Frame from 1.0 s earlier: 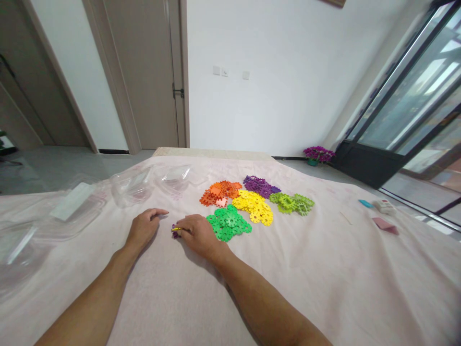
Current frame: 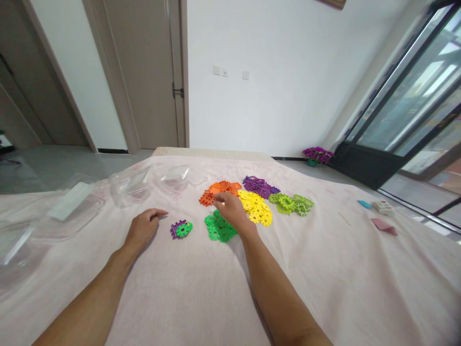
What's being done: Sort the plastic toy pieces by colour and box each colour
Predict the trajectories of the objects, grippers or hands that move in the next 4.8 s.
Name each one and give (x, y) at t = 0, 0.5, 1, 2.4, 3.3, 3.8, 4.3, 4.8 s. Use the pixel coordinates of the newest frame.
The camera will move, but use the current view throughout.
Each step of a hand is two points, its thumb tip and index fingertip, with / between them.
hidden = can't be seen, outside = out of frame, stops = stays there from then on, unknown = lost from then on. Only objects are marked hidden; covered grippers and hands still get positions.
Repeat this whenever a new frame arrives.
purple toy piece: (176, 230) (176, 230) (176, 230) (190, 207) (250, 185) hidden hidden hidden
green snowflake piece: (184, 230) (182, 232) (192, 217) (189, 227) (189, 227) (189, 227) hidden hidden
yellow snowflake piece: hidden hidden hidden (182, 228) (182, 228) (182, 228) (182, 223) (207, 202)
right hand: (216, 203)/(213, 199) (181, 237)/(179, 230) (193, 217)/(189, 215) (196, 207)/(195, 213) (246, 192)/(246, 187) (186, 226)/(184, 216) (187, 227)/(185, 227) (212, 205)/(209, 207)

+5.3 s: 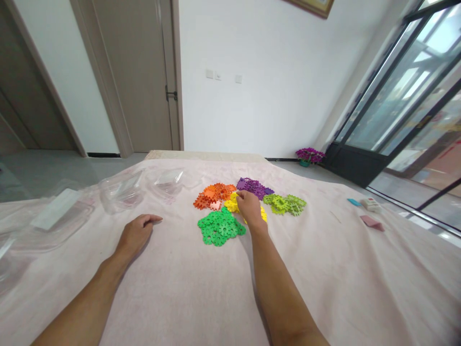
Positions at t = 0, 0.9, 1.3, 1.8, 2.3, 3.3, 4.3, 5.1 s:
pile of yellow toy pieces: (235, 205) (235, 205) (235, 205) (235, 205) (235, 205) (235, 205) (235, 205) (246, 215)
pile of lime toy pieces: (285, 204) (285, 204) (285, 204) (285, 204) (285, 204) (285, 204) (295, 204) (290, 205)
left hand: (150, 225)/(160, 219) (155, 225)/(163, 218) (157, 223)/(163, 218) (205, 210)/(197, 196) (209, 199)/(197, 188) (196, 211)/(188, 196) (195, 211)/(192, 200) (195, 212)/(193, 203)
right hand: (239, 198)/(236, 197) (230, 217)/(230, 220) (240, 199)/(236, 197) (229, 197)/(230, 194) (229, 190)/(228, 188) (239, 196)/(239, 199) (261, 193)/(264, 194) (238, 207)/(234, 203)

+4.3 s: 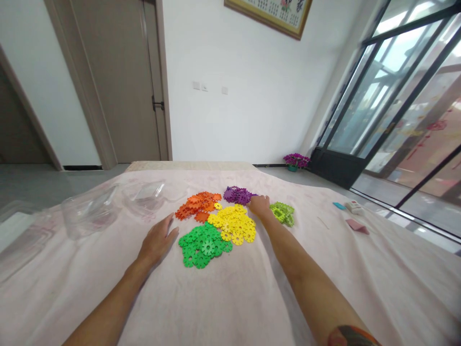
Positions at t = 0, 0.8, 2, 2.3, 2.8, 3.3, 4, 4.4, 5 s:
left hand: (176, 228)/(173, 215) (176, 228)/(175, 218) (175, 230)/(177, 220) stops
right hand: (248, 202)/(251, 203) (223, 220)/(219, 216) (230, 231)/(224, 225) (217, 214)/(217, 207) (220, 210)/(219, 207) (220, 209)/(219, 205) (237, 206)/(237, 214) (240, 205)/(240, 213) unknown

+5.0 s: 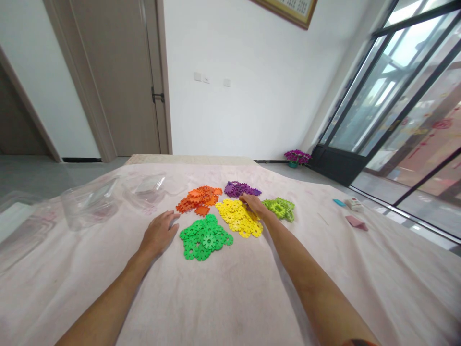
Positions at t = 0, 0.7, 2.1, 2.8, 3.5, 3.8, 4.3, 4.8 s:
left hand: (176, 224)/(179, 216) (176, 223)/(179, 215) (168, 250)/(166, 232) (166, 249)/(166, 234) (157, 247)/(164, 236) (157, 250)/(165, 239) stops

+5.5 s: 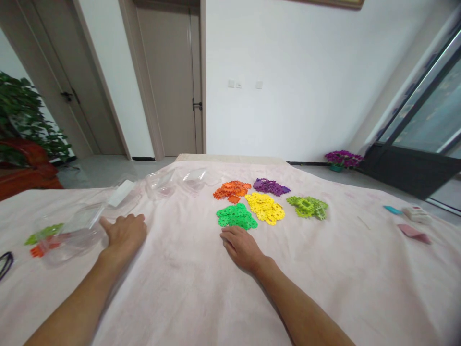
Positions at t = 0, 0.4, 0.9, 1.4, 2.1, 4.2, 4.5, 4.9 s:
clear plastic box: (72, 240) (86, 239) (104, 236) (192, 217) stops
clear lid with red label: (79, 220) (91, 222) (105, 223) (191, 208) (182, 207) hidden (151, 206) (161, 207)
right hand: (226, 243)/(220, 239) (226, 243)/(221, 239) (226, 243)/(221, 240) (226, 243)/(223, 242) (226, 243)/(221, 240) (221, 225)/(207, 221) (226, 213)/(224, 199) (223, 221)/(231, 207)

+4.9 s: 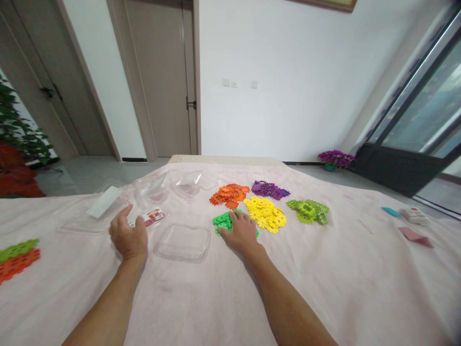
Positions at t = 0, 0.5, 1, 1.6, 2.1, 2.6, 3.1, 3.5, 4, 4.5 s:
clear plastic box: (182, 242) (191, 240) (191, 239) (191, 239) (193, 240) (192, 237) stops
large bunch of green pieces: (230, 224) (228, 222) (227, 211) (195, 236) stops
small bunch of green pieces: hidden hidden hidden hidden (222, 219) (224, 219) (226, 218) (234, 209) (202, 227) (202, 227)
left hand: (142, 217)/(133, 206) (181, 224)/(185, 215) (182, 225)/(187, 217) (185, 221)/(191, 217) (182, 228)/(188, 217) (176, 226)/(181, 215) stops
right hand: (220, 230)/(228, 214) (224, 224)/(225, 220) (228, 205)/(229, 204) (198, 219)/(196, 212) (229, 213)/(228, 206) (224, 224)/(225, 218) (228, 222)/(224, 213) (229, 208)/(229, 201) (223, 209)/(220, 204) (253, 237)/(246, 229)

